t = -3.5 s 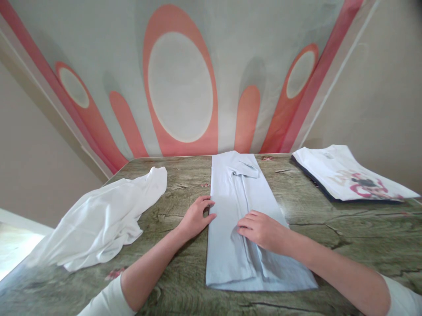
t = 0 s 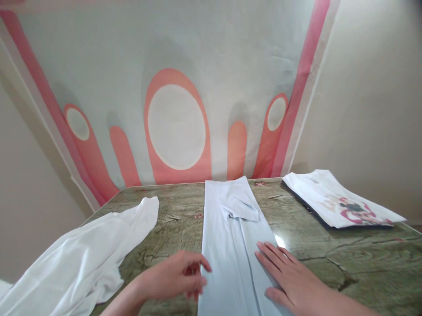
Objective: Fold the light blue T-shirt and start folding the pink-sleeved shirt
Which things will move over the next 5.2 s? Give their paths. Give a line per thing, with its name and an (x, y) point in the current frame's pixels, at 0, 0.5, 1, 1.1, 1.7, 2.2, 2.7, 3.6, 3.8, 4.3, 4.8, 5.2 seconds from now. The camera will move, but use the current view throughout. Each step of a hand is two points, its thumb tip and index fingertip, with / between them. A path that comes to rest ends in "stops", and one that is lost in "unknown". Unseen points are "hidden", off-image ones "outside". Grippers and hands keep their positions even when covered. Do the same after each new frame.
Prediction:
light blue T-shirt: (236, 248) (236, 235) (236, 226) (235, 225) (236, 226) (238, 228) (237, 227) (236, 226) (237, 227) (236, 226) (237, 227) (235, 223)
left hand: (205, 284)/(213, 278) (235, 205)/(237, 200) (219, 186)/(220, 184) (217, 185)/(218, 183) (211, 184)/(209, 183) (209, 183)/(208, 182) (207, 182)/(206, 183) (226, 186)/(223, 186) (225, 184)/(224, 183) (225, 182)/(222, 184) (221, 187)/(221, 180) (230, 185)/(228, 191)
right hand: (270, 294)/(256, 257) (237, 197)/(233, 191) (235, 197)/(234, 191) (239, 188)/(237, 184) (243, 177)/(245, 173) (245, 177)/(244, 174) (246, 176)/(243, 175) (239, 180)/(238, 179) (240, 180)/(239, 179) (242, 179)/(240, 178) (240, 192)/(242, 186) (239, 193)/(244, 193)

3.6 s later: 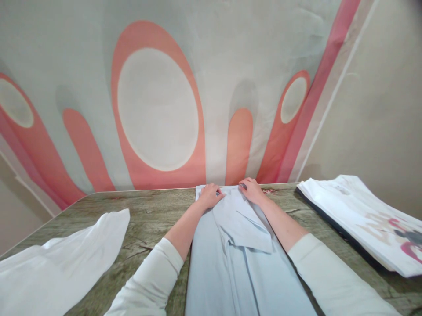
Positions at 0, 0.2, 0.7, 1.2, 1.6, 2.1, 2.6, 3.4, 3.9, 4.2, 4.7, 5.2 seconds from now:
light blue T-shirt: (237, 253) (238, 253) (237, 253) (239, 256) (238, 256) (241, 262) (232, 261) (227, 256) stops
left hand: (224, 195)/(220, 194) (223, 192)/(222, 191) (223, 190)/(219, 191) (217, 197)/(217, 187) (231, 196)/(228, 204) (232, 207)/(231, 202) (171, 193)/(181, 191) (156, 201)/(169, 194) (158, 202)/(171, 196) stops
right hand: (241, 186)/(239, 184) (242, 186)/(241, 185) (244, 186)/(242, 184) (243, 204)/(244, 195) (243, 207)/(249, 208) (228, 199)/(228, 196) (229, 208)/(223, 206) (197, 208)/(205, 203) (198, 208)/(203, 202) (196, 207)/(198, 206) (198, 198)/(199, 202) (210, 192)/(206, 191)

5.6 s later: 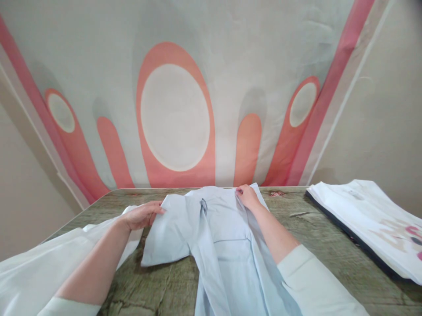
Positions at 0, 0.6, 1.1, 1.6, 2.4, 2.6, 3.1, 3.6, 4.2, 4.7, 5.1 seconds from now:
light blue T-shirt: (232, 250) (232, 252) (232, 254) (233, 256) (232, 257) (232, 258) (233, 259) stops
left hand: (167, 214)/(174, 210) (200, 205)/(210, 201) (200, 205)/(200, 208) (208, 207)/(210, 209) (215, 217)/(214, 204) (210, 214)/(211, 208) (220, 224)/(212, 210) (219, 221)/(209, 211) (207, 212)/(206, 208) stops
right hand: (238, 193)/(236, 191) (236, 193)/(236, 191) (237, 192)/(236, 191) (237, 192)/(237, 191) (237, 192)/(237, 191) (237, 192)/(237, 191) (237, 192)/(237, 191) (236, 192)/(237, 190) (237, 249)/(240, 223) (234, 248)/(229, 223) (216, 239)/(213, 217)

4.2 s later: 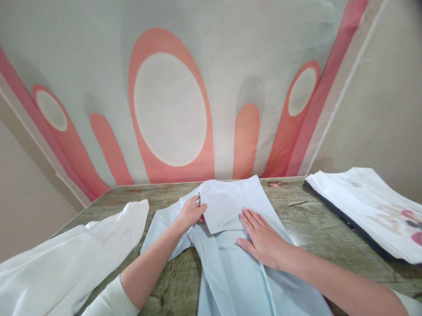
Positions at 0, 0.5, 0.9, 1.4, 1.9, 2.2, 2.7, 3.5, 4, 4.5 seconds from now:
left hand: (207, 205)/(206, 201) (206, 207)/(205, 201) (207, 206)/(205, 200) (229, 224)/(228, 219) (240, 237)/(242, 228) (220, 216)/(219, 211) (204, 203)/(199, 190) (225, 194)/(221, 182) (217, 200)/(224, 201) (224, 208)/(227, 199)
right hand: (237, 238)/(239, 214) (233, 237)/(228, 214) (216, 230)/(213, 209) (240, 196)/(236, 191) (239, 200)/(235, 193) (235, 203)/(234, 193) (228, 212)/(226, 198) (222, 236)/(220, 211) (222, 238)/(216, 235) (222, 232)/(221, 237)

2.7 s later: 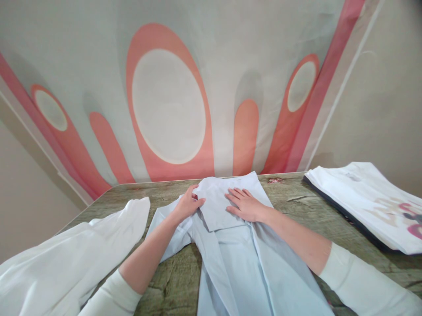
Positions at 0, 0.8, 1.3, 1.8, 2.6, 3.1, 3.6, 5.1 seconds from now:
light blue T-shirt: (234, 245) (234, 240) (232, 245) (234, 245) (235, 244) (235, 244) (244, 239) (244, 239)
left hand: (204, 200)/(199, 187) (224, 191)/(220, 179) (217, 197)/(224, 198) (224, 204)/(227, 195) (183, 209)/(182, 199) (173, 211)/(175, 211) (235, 176)/(235, 181) (207, 182)/(208, 185)
right hand: (228, 208)/(225, 195) (222, 232)/(220, 208) (222, 233)/(216, 230) (221, 227)/(221, 232) (228, 211)/(224, 199) (228, 211)/(224, 198) (232, 201)/(226, 193) (259, 194)/(250, 187)

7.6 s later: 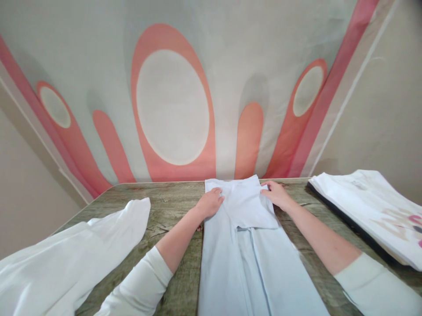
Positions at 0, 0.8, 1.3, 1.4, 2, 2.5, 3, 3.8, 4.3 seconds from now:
left hand: (223, 197)/(224, 192) (216, 191)/(211, 183) (232, 221)/(231, 209) (235, 228)/(233, 213) (246, 246)/(250, 225) (242, 206)/(243, 199) (234, 196)/(236, 189) (242, 202)/(239, 191) (246, 206)/(240, 191)
right hand: (262, 191)/(261, 186) (265, 194)/(264, 191) (261, 194)/(262, 189) (262, 199)/(263, 186) (264, 194)/(265, 186) (265, 190)/(266, 184) (268, 203)/(274, 185) (275, 227)/(274, 225) (271, 198)/(274, 195)

